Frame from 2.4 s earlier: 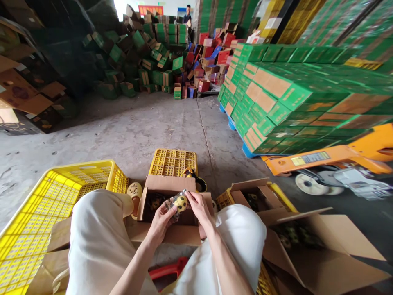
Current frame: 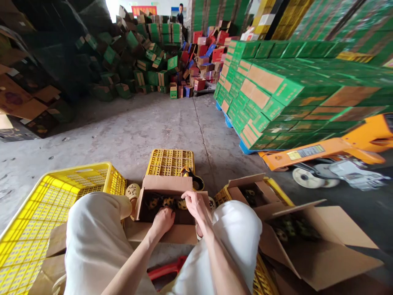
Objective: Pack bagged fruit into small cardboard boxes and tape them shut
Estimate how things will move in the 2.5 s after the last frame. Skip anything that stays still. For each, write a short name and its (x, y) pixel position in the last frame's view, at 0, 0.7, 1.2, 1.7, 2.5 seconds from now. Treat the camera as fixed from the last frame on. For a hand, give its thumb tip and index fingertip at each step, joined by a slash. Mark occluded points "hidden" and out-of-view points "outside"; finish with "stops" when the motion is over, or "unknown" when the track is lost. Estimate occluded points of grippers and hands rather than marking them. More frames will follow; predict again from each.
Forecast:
green fruit in a spotted clear bag: hidden (171, 197) (173, 200) (171, 199) (175, 204)
left hand: (178, 213)/(173, 217) (165, 196)/(163, 193) (167, 197)/(165, 199) (166, 197)/(162, 201) (173, 199)/(173, 202)
right hand: (188, 196)/(182, 199) (177, 196)/(173, 190) (179, 190)/(174, 192) (177, 196)/(173, 191) (180, 191)/(176, 194)

